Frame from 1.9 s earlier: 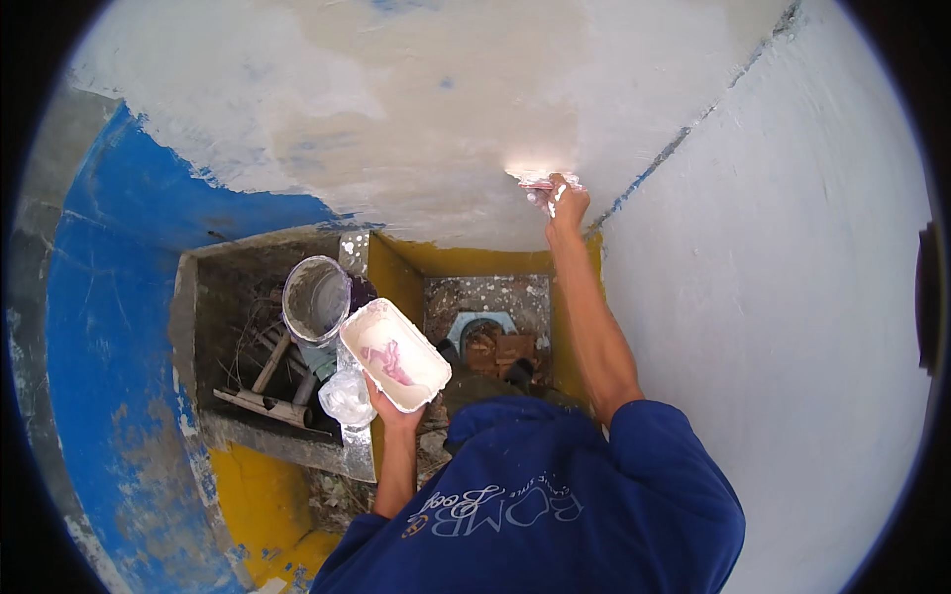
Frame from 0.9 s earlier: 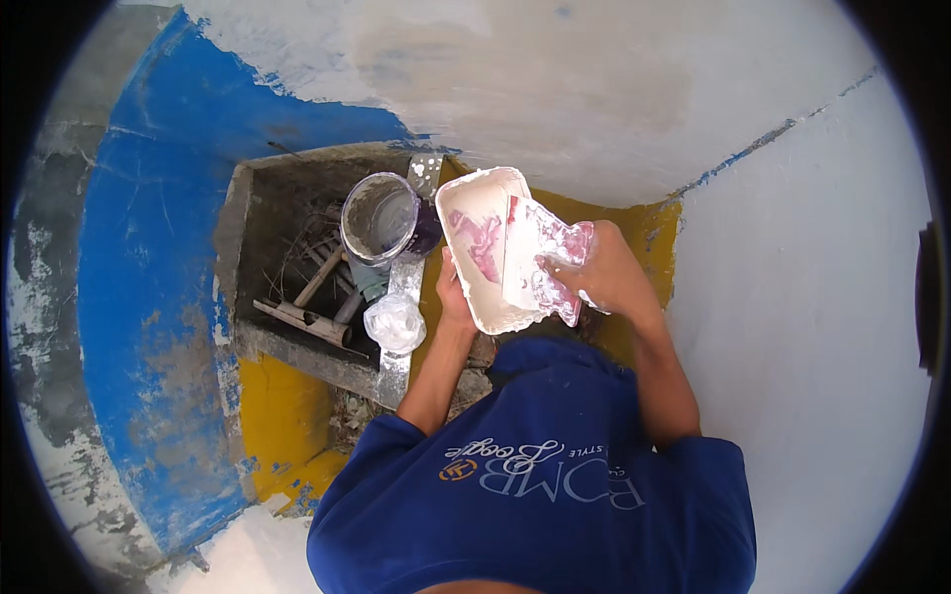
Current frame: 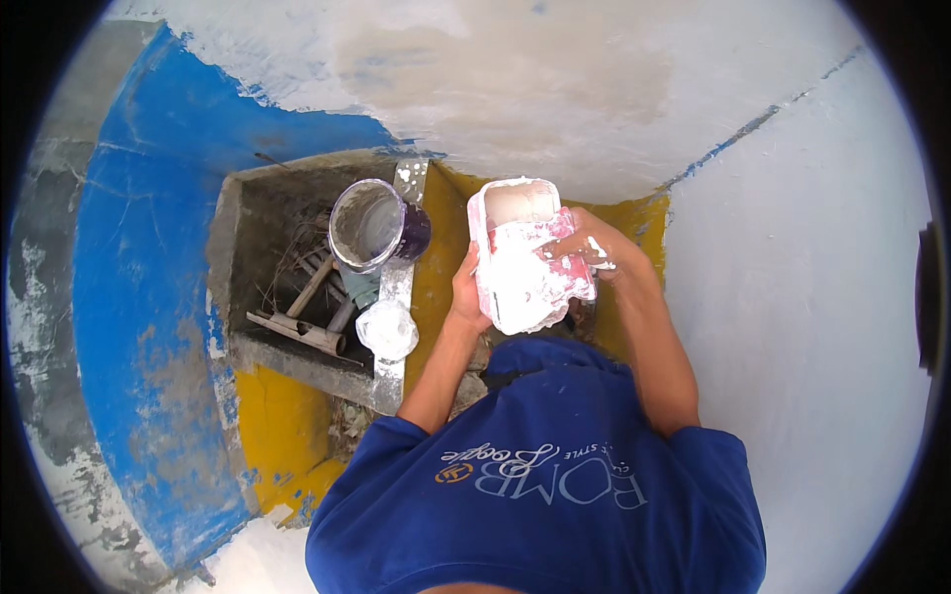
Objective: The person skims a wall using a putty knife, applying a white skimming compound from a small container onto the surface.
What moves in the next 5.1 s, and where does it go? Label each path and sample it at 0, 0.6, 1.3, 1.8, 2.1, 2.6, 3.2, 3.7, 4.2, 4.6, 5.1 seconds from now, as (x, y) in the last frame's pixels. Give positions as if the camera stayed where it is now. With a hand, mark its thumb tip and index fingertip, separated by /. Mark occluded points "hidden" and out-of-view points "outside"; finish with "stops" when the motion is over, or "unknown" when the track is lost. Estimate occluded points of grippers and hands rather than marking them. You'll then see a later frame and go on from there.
wide red putty knife coated in white compound: (541, 267) (642, 154) (625, 149) (635, 104) (661, 122) (641, 95) (608, 122) (660, 139) (675, 142) (634, 149) (657, 107)
small rectangular pink and white plastic tub: (516, 249) (475, 273) (463, 262) (464, 261) (459, 261) (446, 270) (437, 279) (443, 276) (438, 277) (438, 270) (443, 260)
left hand: (472, 243)/(506, 229) (437, 274)/(467, 248) (428, 266)/(444, 240) (425, 265)/(449, 238) (423, 263)/(441, 239) (411, 275)/(430, 248) (404, 287)/(418, 259) (409, 281)/(425, 254) (406, 286)/(419, 259) (405, 277)/(419, 251) (409, 265)/(427, 239)
right hand: (542, 255)/(528, 239) (662, 163)/(655, 161) (634, 155)/(633, 161) (650, 106)/(641, 108) (672, 133)/(666, 131) (672, 104)/(665, 103) (627, 127)/(623, 129) (683, 146)/(676, 143) (688, 155)/(686, 157) (642, 156)/(642, 164) (676, 111)/(669, 113)

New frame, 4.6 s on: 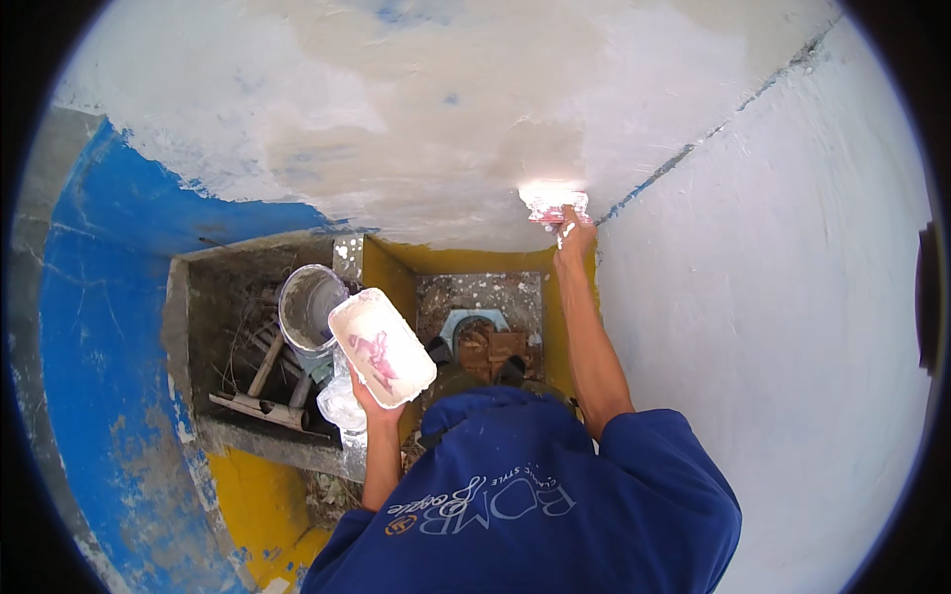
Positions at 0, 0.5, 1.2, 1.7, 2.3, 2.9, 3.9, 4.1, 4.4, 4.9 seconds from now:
wide red putty knife coated in white compound: (553, 202) (564, 166) (490, 172) (483, 210) (529, 180) (498, 215) (537, 209) (542, 197) (584, 189) (606, 175)
small rectangular pink and white plastic tub: (382, 347) (386, 338) (362, 340) (353, 344) (361, 341) (357, 343) (360, 341) (360, 341) (365, 335) (371, 332)
left hand: (353, 358)/(363, 333) (355, 347)/(369, 320) (330, 350)/(348, 324) (321, 354)/(337, 327) (326, 350)/(344, 324) (324, 351)/(343, 325) (326, 350)/(346, 324) (327, 351)/(346, 325) (332, 344)/(352, 318) (337, 342)/(357, 315)
right hand: (561, 207)/(562, 215) (583, 167)/(577, 169) (519, 174)/(514, 177) (496, 217)/(495, 219) (554, 189)/(547, 185) (517, 217)/(513, 218) (549, 215)/(548, 217) (554, 195)/(554, 205) (604, 197)/(599, 197) (624, 183)/(614, 179)

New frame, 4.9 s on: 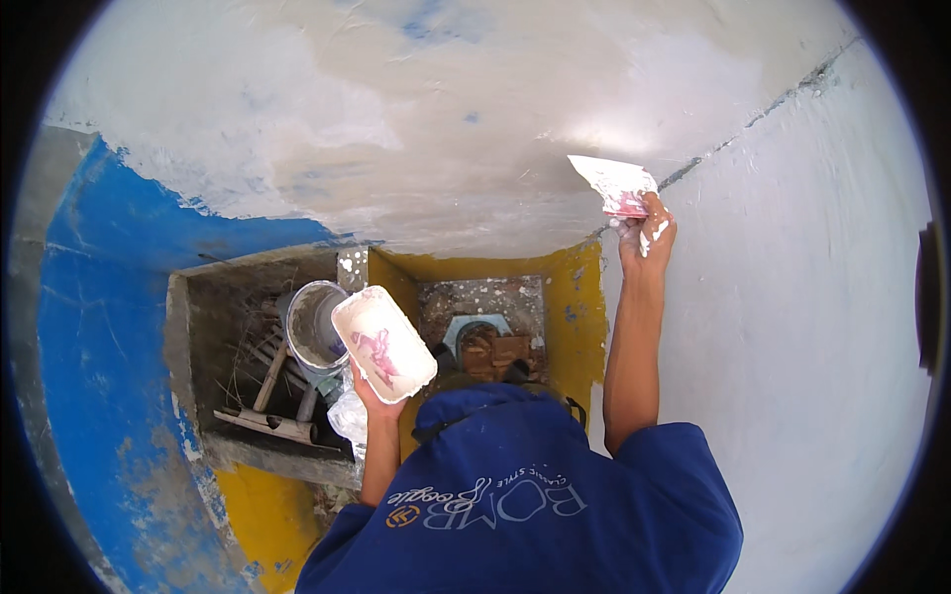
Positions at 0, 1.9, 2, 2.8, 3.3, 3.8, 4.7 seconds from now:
wide red putty knife coated in white compound: (617, 184) (576, 183) (596, 167) (616, 169) (530, 195) (598, 148) (577, 153)
right hand: (634, 192)/(624, 188) (605, 183)/(598, 186) (626, 176)/(622, 177) (625, 181)/(618, 180) (545, 196)/(546, 208) (628, 154)/(618, 153) (606, 154)/(595, 156)

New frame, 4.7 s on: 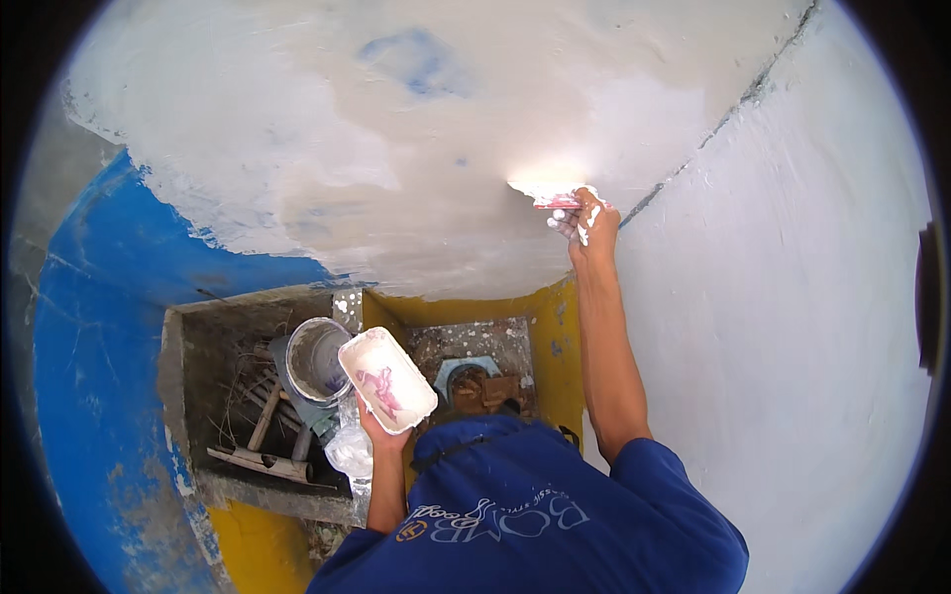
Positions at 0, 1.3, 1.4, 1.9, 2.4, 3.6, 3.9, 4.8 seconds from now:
wide red putty knife coated in white compound: (550, 192) (540, 222) (545, 198) (616, 217) (576, 245) (538, 247) (552, 243) (601, 164)
right hand: (575, 191)/(566, 193) (566, 218)/(558, 220) (574, 199)/(566, 200) (636, 213)/(628, 214) (593, 249)/(587, 250) (550, 262)/(546, 261) (567, 247)/(566, 248) (620, 179)/(613, 179)

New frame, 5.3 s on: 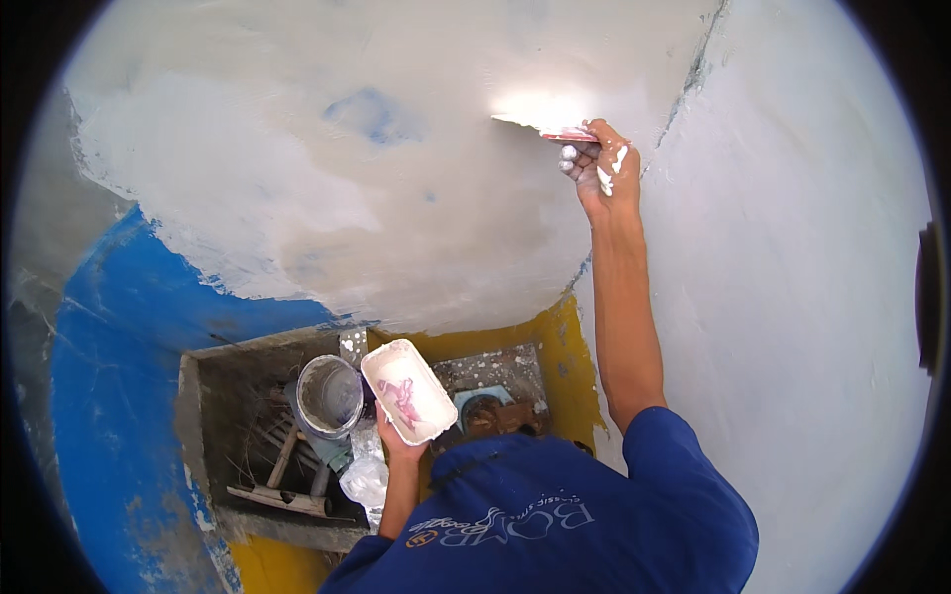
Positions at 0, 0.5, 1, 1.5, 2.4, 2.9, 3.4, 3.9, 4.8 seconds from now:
wide red putty knife coated in white compound: (550, 123) (483, 334) (415, 330) (392, 332) (362, 354) (363, 366) (336, 396) (344, 395) (321, 380)
small rectangular pink and white plastic tub: (407, 391) (425, 385) (404, 371) (378, 355) (358, 370) (359, 378) (354, 385) (352, 371) (345, 384)
left hand: (378, 397)/(400, 374) (387, 399)/(403, 372) (353, 399)/(373, 356) (341, 378)/(355, 335) (326, 402)/(339, 356) (322, 411)/(336, 362) (318, 415)/(325, 369) (318, 408)/(324, 365) (315, 407)/(318, 367)
right hand: (591, 130)/(583, 137) (497, 335)/(496, 324) (425, 344)/(424, 330) (403, 347)/(399, 326) (378, 370)/(371, 351) (383, 379)/(367, 355) (363, 398)/(344, 381) (363, 402)/(354, 381) (337, 399)/(325, 372)

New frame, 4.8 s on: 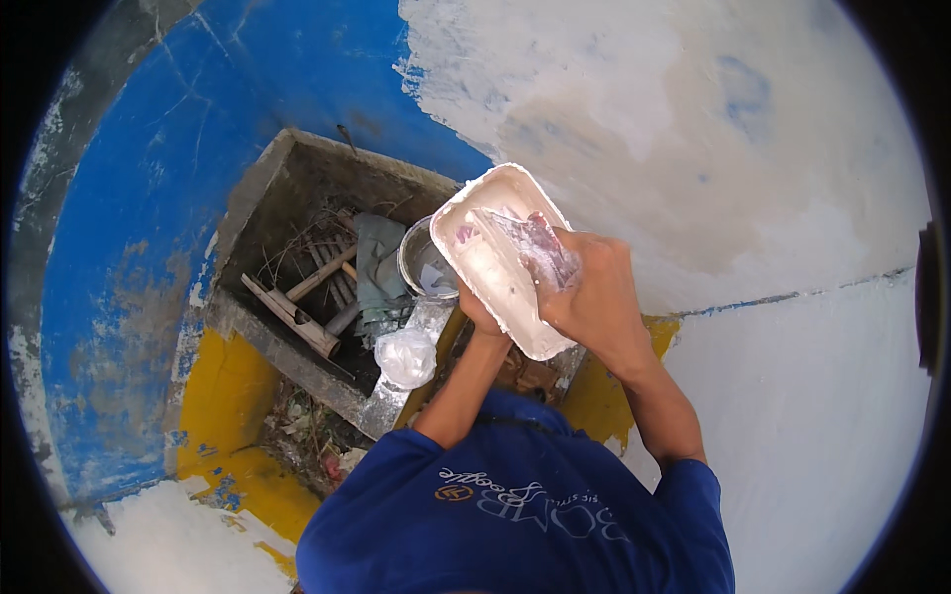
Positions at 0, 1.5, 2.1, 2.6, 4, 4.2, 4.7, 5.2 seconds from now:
wide red putty knife coated in white compound: (532, 248) (516, 272) (514, 270) (518, 233) (508, 252) (489, 277) (484, 265) (495, 233)
small rectangular pink and white plastic tub: (508, 260) (503, 252) (495, 248) (500, 253) (489, 258) stops
left hand: (458, 262)/(487, 224) (439, 267)/(475, 223) (433, 262)/(468, 218) (459, 255)/(484, 222) (444, 263)/(479, 229) (450, 265)/(483, 232) (449, 262)/(479, 231) (449, 254)/(481, 224)
right hand: (539, 280)/(539, 242) (531, 293)/(528, 269) (525, 297)/(521, 258) (530, 269)/(528, 234) (528, 287)/(521, 253) (523, 292)/(513, 260) (510, 293)/(507, 257) (514, 270)/(516, 241)

